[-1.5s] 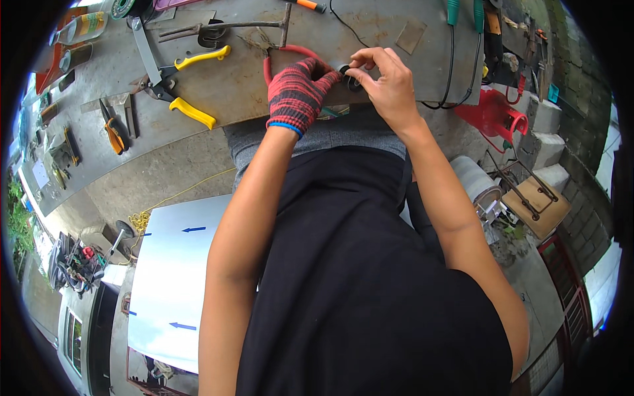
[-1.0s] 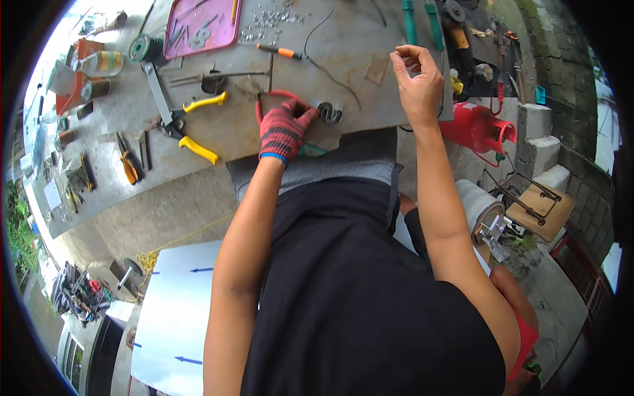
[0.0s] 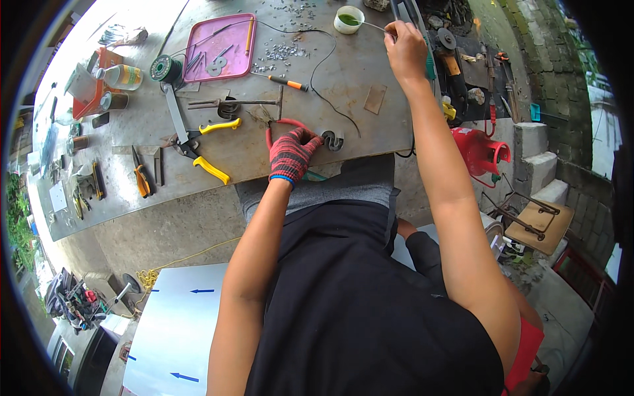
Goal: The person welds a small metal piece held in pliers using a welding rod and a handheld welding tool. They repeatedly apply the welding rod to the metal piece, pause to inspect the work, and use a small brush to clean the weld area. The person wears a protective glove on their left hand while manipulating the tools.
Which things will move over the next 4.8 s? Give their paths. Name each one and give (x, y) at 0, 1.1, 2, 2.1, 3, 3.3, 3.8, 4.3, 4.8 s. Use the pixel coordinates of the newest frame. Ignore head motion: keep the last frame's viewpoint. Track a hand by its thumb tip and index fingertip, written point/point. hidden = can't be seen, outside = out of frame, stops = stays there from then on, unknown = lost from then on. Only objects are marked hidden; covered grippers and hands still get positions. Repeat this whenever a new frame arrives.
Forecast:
thin silver applicator strip: (372, 26) (366, 135) (349, 140) stops
right hand: (385, 34)/(387, 29) (391, 145)/(393, 141) (368, 148)/(371, 146) (369, 149)/(371, 147) unknown

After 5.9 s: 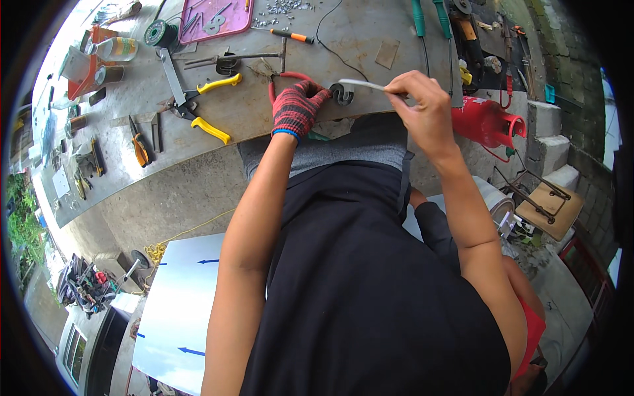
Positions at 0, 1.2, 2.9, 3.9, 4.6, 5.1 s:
thin silver applicator strip: (367, 84) outside stops
long dark metal file: hidden hidden (507, 42) (512, 27) (390, 97) (378, 98)
small S-shaped metal piece: (341, 94) (325, 95) (304, 109) (307, 121) (339, 95) (345, 95)
left hand: (329, 93)/(318, 93) (314, 94)/(305, 94) (292, 109)/(286, 112) (292, 127)/(290, 122) (326, 94)/(315, 94) (331, 92)/(325, 93)
right hand: (393, 92)/(395, 88) (378, 1)/outside (506, 55)/(513, 57) (512, 39)/(517, 39) (435, 113)/(418, 89) (422, 114)/(400, 92)

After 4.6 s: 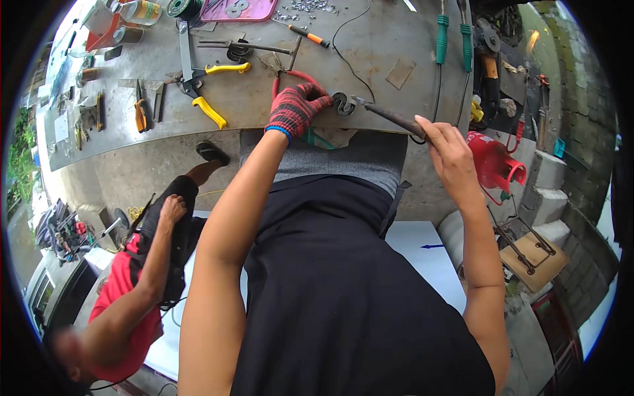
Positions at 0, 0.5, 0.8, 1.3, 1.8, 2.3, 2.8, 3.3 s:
long dark metal file: (392, 118) (380, 116) stops
right hand: (434, 144)/(421, 116) (420, 142)/(403, 115) (419, 140)/(400, 112) (417, 139)/(399, 113) (417, 137)/(397, 112) (414, 142)/(398, 113) stops

